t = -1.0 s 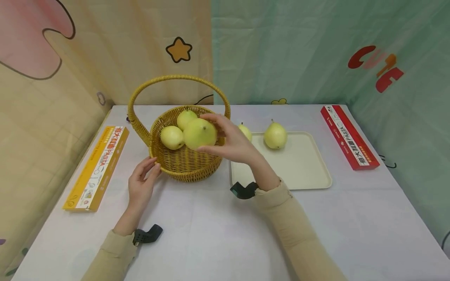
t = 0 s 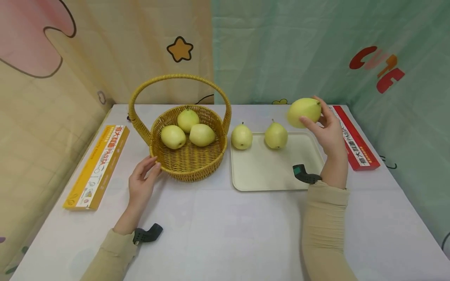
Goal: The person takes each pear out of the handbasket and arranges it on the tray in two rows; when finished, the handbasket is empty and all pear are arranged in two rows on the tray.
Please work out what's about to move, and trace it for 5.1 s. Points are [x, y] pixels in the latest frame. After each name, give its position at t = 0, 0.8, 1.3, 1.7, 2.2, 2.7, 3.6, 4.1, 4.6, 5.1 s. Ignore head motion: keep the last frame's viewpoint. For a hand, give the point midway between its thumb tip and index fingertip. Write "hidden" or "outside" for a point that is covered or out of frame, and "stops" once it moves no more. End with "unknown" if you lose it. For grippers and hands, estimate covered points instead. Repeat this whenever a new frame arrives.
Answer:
yellow-green pear: [304, 112] [309, 137] [308, 139] [308, 140] [307, 138] stops
right hand: [307, 106] [314, 128] [311, 130] [310, 128] [307, 126] [305, 132] [307, 131] [308, 131] [309, 131] [313, 119]

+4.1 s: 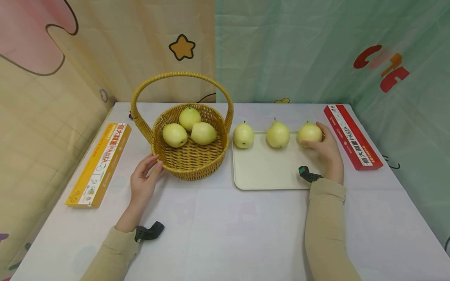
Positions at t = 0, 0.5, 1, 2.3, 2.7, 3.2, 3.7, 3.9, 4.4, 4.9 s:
right hand: [310, 130] [311, 130] [316, 118] [217, 112] [202, 114] [197, 119] [197, 122] [197, 123] [195, 128] [193, 130]

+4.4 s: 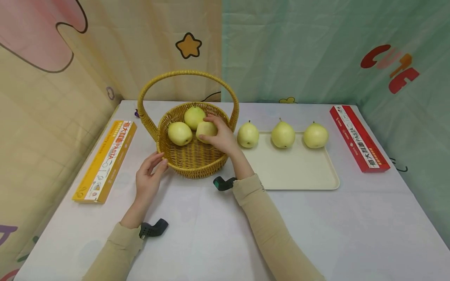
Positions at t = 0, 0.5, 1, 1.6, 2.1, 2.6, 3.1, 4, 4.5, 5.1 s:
yellow-green pear: [207, 132] [205, 133] [203, 134] [201, 138] [200, 141] [198, 145] [198, 146] [217, 135] [255, 135] [263, 144]
right hand: [200, 127] [198, 129] [198, 132] [198, 135] [196, 139] [193, 143] [194, 144] [217, 132] [253, 134] [262, 143]

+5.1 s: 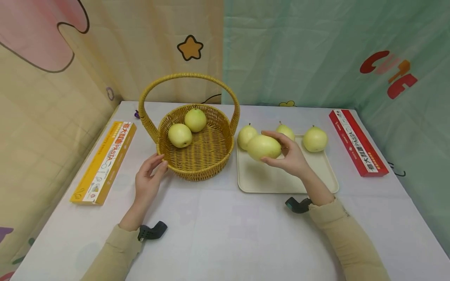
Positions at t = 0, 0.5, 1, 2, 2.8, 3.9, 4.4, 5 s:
yellow-green pear: [264, 148] [258, 160] [255, 167] [252, 169] stops
right hand: [263, 146] [258, 158] [252, 163] [254, 161] [251, 161] [251, 168] stops

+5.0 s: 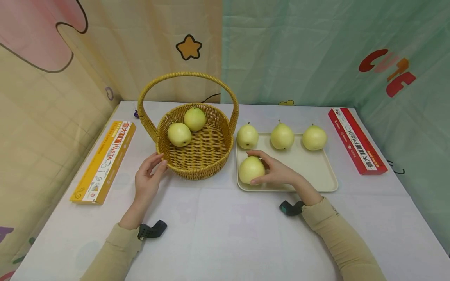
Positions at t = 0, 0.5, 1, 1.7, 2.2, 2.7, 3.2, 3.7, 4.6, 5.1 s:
right hand: [248, 168] [249, 169] [249, 168] [250, 169] [252, 165] [258, 144] [222, 112] [179, 104] [173, 118] [171, 123]

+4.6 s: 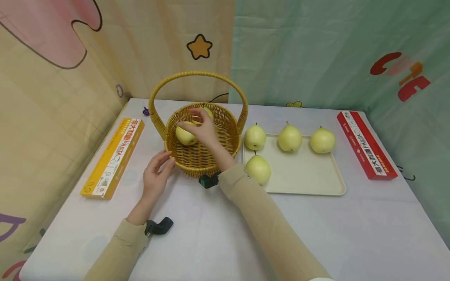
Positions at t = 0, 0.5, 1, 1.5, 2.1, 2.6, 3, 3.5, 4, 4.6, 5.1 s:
yellow-green pear: [186, 133] [186, 133] [186, 133] [185, 133] [183, 134] [183, 142] [183, 143] [183, 143] [183, 139] [234, 130] [292, 137]
right hand: [182, 116] [180, 121] [180, 123] [180, 128] [178, 133] [176, 139] [176, 141] [177, 142] [177, 137] [231, 127] [293, 134]

